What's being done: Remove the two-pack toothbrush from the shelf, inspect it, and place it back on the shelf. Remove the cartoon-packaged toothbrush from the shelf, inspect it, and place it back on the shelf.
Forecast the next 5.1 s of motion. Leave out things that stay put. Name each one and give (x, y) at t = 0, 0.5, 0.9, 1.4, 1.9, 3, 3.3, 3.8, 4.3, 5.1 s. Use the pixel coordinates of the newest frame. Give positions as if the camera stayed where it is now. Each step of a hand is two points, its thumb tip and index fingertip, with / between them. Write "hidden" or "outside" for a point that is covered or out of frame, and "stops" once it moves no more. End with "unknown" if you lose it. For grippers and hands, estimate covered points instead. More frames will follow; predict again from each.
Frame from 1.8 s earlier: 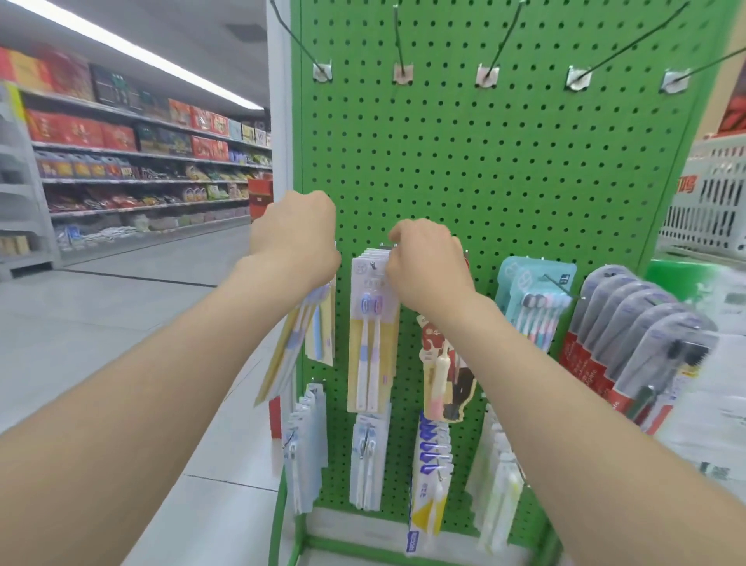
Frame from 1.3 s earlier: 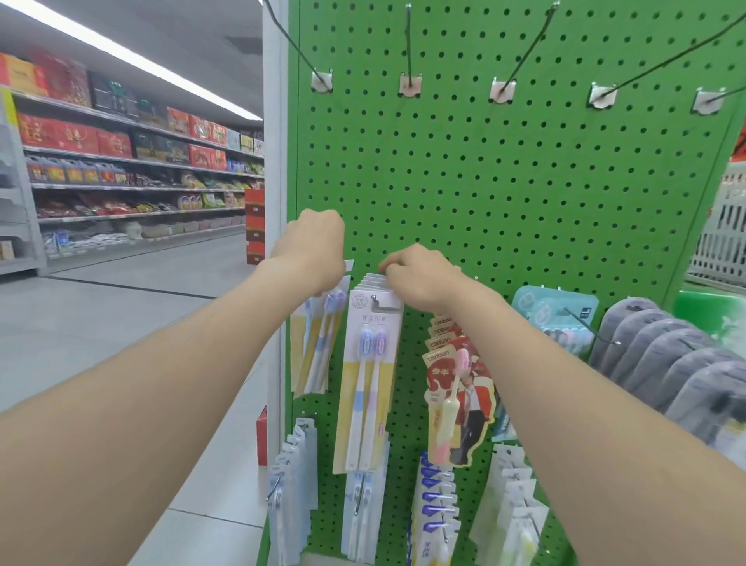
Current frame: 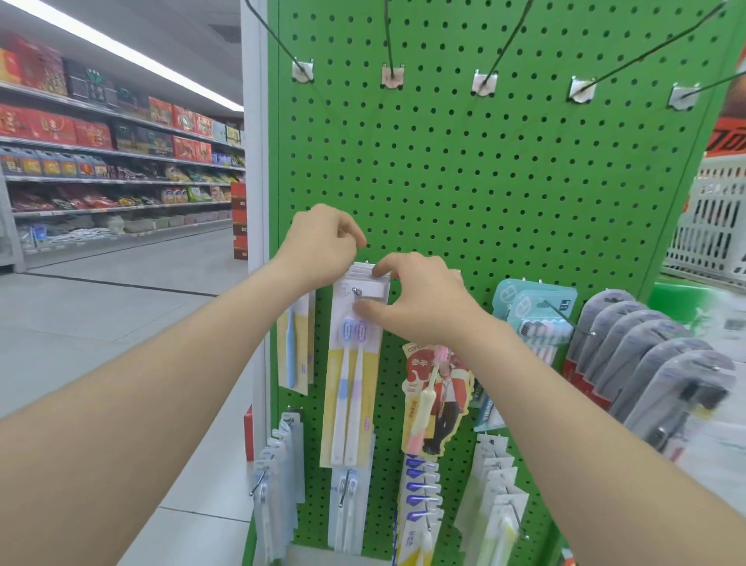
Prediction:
red and yellow cartoon-packaged toothbrush: (435, 391) (435, 391) (435, 391) (447, 396) (483, 411) (435, 540) (434, 540) (447, 538) (484, 527) (520, 479)
left hand: (338, 236)/(364, 243) (369, 269)/(378, 283) (422, 328)/(439, 316) (419, 387)/(429, 341) (439, 404)/(444, 395) (466, 456)/(475, 490) (459, 458)/(470, 475) (489, 471)/(497, 482) (484, 479)/(487, 483) outside/(493, 478)
right hand: (357, 298)/(373, 268) (396, 276)/(394, 256) (491, 381)/(488, 356) (463, 393)/(461, 394) (499, 413)/(501, 416) (509, 450)/(490, 473) (513, 441)/(484, 462) (529, 451)/(505, 481) (527, 464)/(522, 464) (552, 455)/(545, 442)

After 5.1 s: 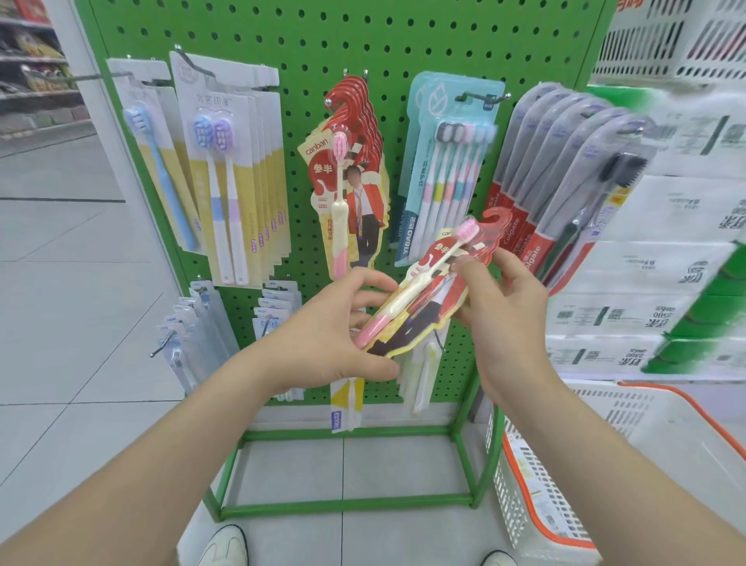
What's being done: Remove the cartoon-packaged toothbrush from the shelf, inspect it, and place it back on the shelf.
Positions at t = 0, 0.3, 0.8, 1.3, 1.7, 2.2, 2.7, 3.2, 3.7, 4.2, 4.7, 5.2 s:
red and yellow cartoon-packaged toothbrush: (429, 289) (418, 265) (412, 252) (392, 283) (384, 309) (370, 337) (360, 365) (368, 350) (400, 309) (416, 303) (416, 286) (387, 318)
left hand: (397, 373)/(401, 292) (377, 355)/(413, 301) (393, 314)/(399, 278) (369, 270)/(380, 263) (370, 255)/(391, 267) (378, 271)/(387, 298) (391, 295)/(390, 327) (397, 306)/(389, 295) (387, 328)/(386, 297) (399, 379)/(397, 282) (387, 324)/(417, 309) (367, 282)/(385, 278)
right hand: (462, 260)/(456, 250) (436, 269)/(463, 247) (425, 286)/(431, 264) (407, 313)/(407, 300) (411, 301)/(409, 314) (421, 288)/(408, 307) (440, 270)/(424, 298) (423, 285)/(425, 315) (468, 260)/(454, 291) (480, 258)/(470, 287) (448, 270)/(461, 268) (407, 304)/(398, 312)

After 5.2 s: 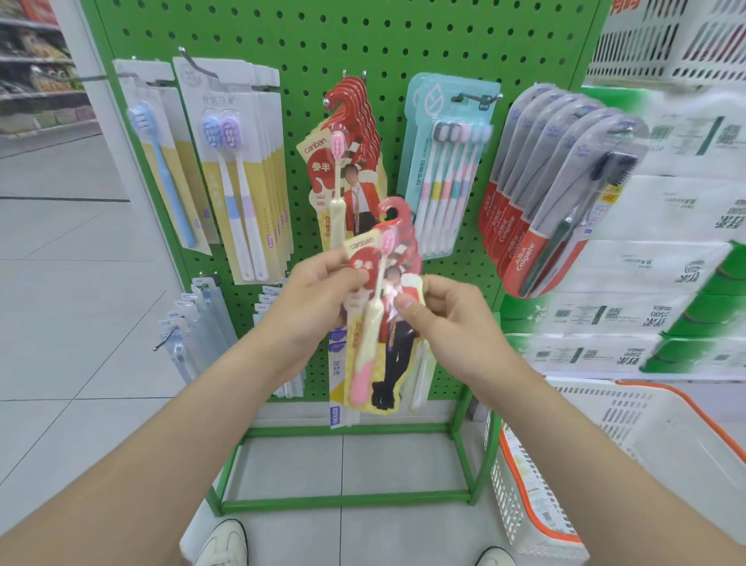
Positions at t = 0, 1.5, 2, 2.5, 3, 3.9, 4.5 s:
red and yellow cartoon-packaged toothbrush: (384, 313) (362, 344) (378, 332) (402, 292) (376, 245) (311, 185) (296, 189)
left hand: (365, 277)/(382, 273) (352, 252)/(373, 273) (356, 268)/(367, 284) (377, 312)/(384, 286) (351, 249)/(361, 257) (355, 225)/(303, 190) (347, 234)/(290, 187)
right hand: (404, 299)/(394, 307) (396, 293)/(385, 297) (407, 271)/(389, 295) (418, 282)/(409, 279) (403, 259)/(396, 235) (347, 245)/(349, 195) (362, 211)/(377, 186)

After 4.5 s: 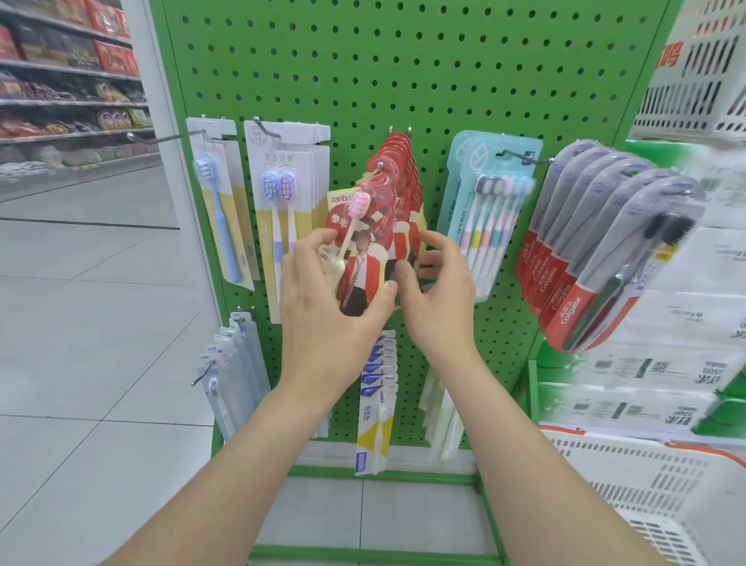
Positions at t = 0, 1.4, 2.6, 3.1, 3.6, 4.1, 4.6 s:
red and yellow cartoon-packaged toothbrush: (359, 251) (373, 258) (409, 282) stops
red and yellow cartoon-packaged toothbrush: (404, 239) (448, 295) (410, 417) (405, 421) (441, 412) (455, 396) (462, 373)
left hand: (392, 284)/(339, 237) (404, 297)/(350, 248) (434, 307)/(420, 361) (428, 316)/(437, 372) (434, 349)/(417, 377) (444, 368)/(447, 380) (465, 365)/(460, 337)
right hand: (404, 259)/(419, 234) (463, 294)/(466, 292) (472, 333)/(463, 372) (488, 306)/(456, 358) (481, 327)/(475, 350) (498, 299)/(477, 333) (515, 314)/(483, 312)

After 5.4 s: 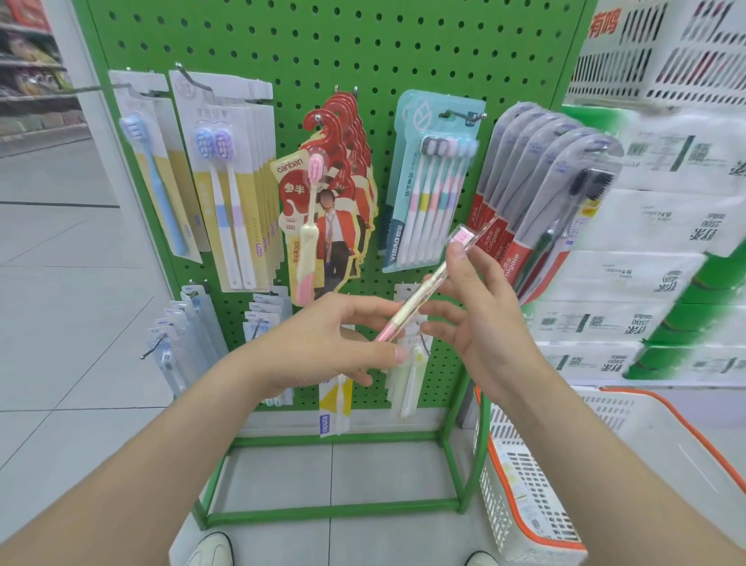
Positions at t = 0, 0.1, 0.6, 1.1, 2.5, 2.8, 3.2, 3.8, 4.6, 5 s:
red and yellow cartoon-packaged toothbrush: (422, 294) (420, 298) (423, 276) (397, 323) (356, 363) (348, 373) (352, 370) (382, 344) (416, 299) (419, 292)
left hand: (407, 354)/(421, 310) (399, 353)/(417, 318) (395, 330)/(408, 298) (372, 279)/(384, 287) (378, 290)/(386, 324) (385, 295)/(392, 326) (380, 289)/(388, 322) (367, 308)/(379, 324) (383, 318)/(391, 326) (390, 326)/(395, 314)
right hand: (449, 248)/(455, 242) (441, 258)/(461, 238) (417, 297)/(430, 268) (391, 348)/(384, 323) (428, 275)/(416, 296) (437, 281)/(418, 295) (433, 280)/(417, 293) (435, 287)/(438, 285) (433, 289)/(436, 284) (410, 314)/(421, 287)

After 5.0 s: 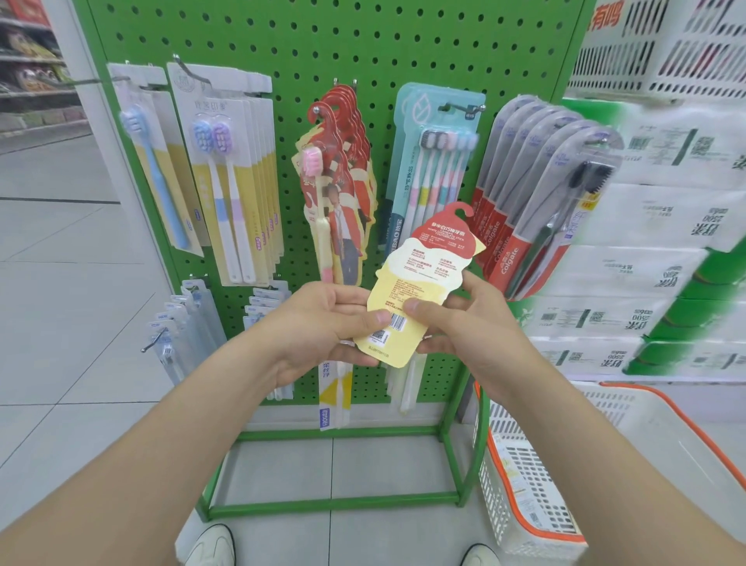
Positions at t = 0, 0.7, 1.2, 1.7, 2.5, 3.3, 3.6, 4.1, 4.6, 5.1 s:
red and yellow cartoon-packaged toothbrush: (417, 286) (423, 273) (427, 270) (423, 282) (393, 336) (374, 367) (373, 367) (400, 332) (411, 331) (415, 328)
left hand: (389, 319)/(394, 308) (381, 366)/(384, 325) (417, 356)/(403, 318) (391, 353)/(417, 319) (379, 284)/(404, 298) (395, 314)/(409, 333) (398, 315)/(411, 332) (381, 318)/(403, 308) (400, 337)/(414, 313) (395, 318)/(406, 294)
right hand: (409, 308)/(420, 281) (432, 288)/(424, 269) (411, 280)/(429, 267) (439, 287)/(450, 270) (406, 307)/(414, 335) (448, 282)/(424, 297) (453, 282)/(433, 301) (440, 265)/(434, 283) (449, 275)/(425, 285) (444, 259)/(432, 267)

